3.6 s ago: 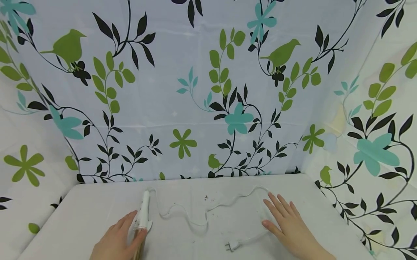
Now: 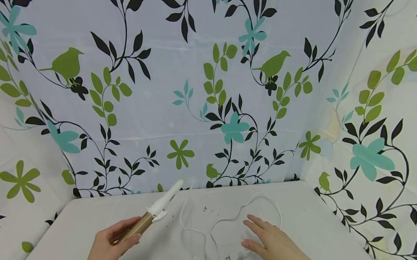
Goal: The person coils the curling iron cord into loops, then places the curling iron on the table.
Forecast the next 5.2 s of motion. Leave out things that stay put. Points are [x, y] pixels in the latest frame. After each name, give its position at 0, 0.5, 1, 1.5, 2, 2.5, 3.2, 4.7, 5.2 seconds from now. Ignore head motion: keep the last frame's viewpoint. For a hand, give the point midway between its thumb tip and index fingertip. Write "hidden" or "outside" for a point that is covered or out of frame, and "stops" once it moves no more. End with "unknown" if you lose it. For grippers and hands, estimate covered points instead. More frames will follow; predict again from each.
white and gold curling iron with cord: [150, 214] [154, 210] [158, 207] [160, 203] [169, 194] [176, 192] [178, 190] [174, 198] [175, 202]
left hand: [139, 223] [136, 218] [136, 215] [132, 210] [139, 198] [147, 192] [147, 188] [139, 190] [142, 190]
right hand: [240, 231] [240, 232] [239, 233] [230, 232] [217, 211] [210, 211] [204, 218] [225, 217] [232, 188]

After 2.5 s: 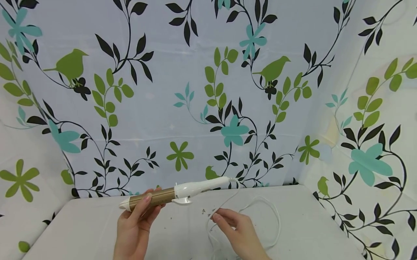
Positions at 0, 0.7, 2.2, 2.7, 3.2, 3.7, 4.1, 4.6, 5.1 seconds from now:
white and gold curling iron with cord: [175, 193] [177, 191] [173, 199] [174, 203] [172, 203] [167, 202] stops
left hand: [146, 193] [146, 189] [138, 190] [142, 191] [139, 192] [133, 192] stops
right hand: [208, 213] [203, 219] [224, 218] [231, 190] [230, 192] [232, 191] [225, 195] [224, 197] [222, 202]

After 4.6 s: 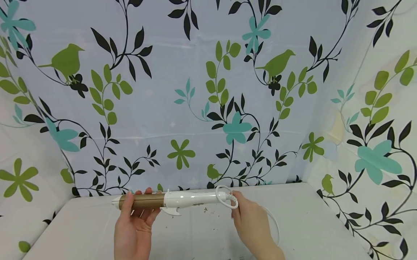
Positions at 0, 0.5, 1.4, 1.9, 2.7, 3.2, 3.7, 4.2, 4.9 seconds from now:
right hand: [227, 197] [225, 202] [221, 213] [222, 226] [218, 230] [216, 223] [220, 215] [223, 214] [227, 209]

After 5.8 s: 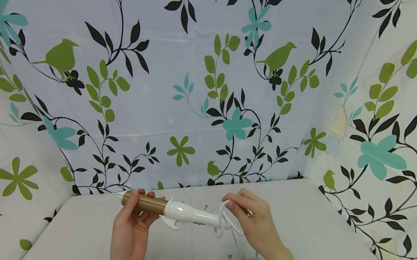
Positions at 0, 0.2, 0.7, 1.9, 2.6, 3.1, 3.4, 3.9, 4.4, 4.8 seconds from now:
white and gold curling iron with cord: [170, 209] [171, 209] [168, 208] [168, 198] [167, 195] [167, 195] [169, 196] [166, 196] [164, 195] [161, 196]
left hand: [137, 191] [137, 192] [133, 191] [130, 192] [131, 191] [130, 191] [133, 191] [130, 192] [128, 191] [125, 193]
right hand: [222, 203] [220, 205] [213, 206] [214, 203] [216, 212] [215, 226] [222, 235] [223, 236] [217, 231] [213, 222]

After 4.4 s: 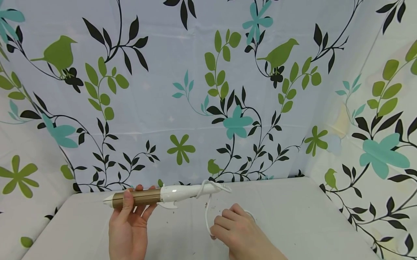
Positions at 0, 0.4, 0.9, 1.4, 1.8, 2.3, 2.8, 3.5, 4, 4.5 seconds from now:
white and gold curling iron with cord: [164, 194] [161, 195] [162, 196] [163, 196] [166, 198] [167, 198] [171, 199] [170, 199] [167, 199] [164, 198]
right hand: [218, 230] [213, 221] [216, 193] [217, 176] [213, 175] [209, 182] [210, 189] [205, 197] [202, 201] [200, 210]

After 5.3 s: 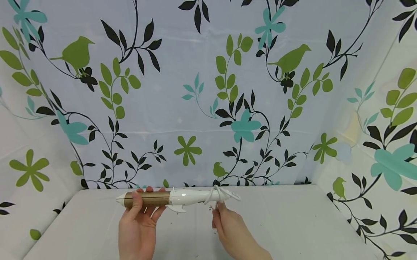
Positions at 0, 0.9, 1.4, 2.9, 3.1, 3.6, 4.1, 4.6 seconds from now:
right hand: [210, 212] [202, 228] [202, 231] [204, 234] [205, 234] [208, 229] [220, 222] [222, 202]

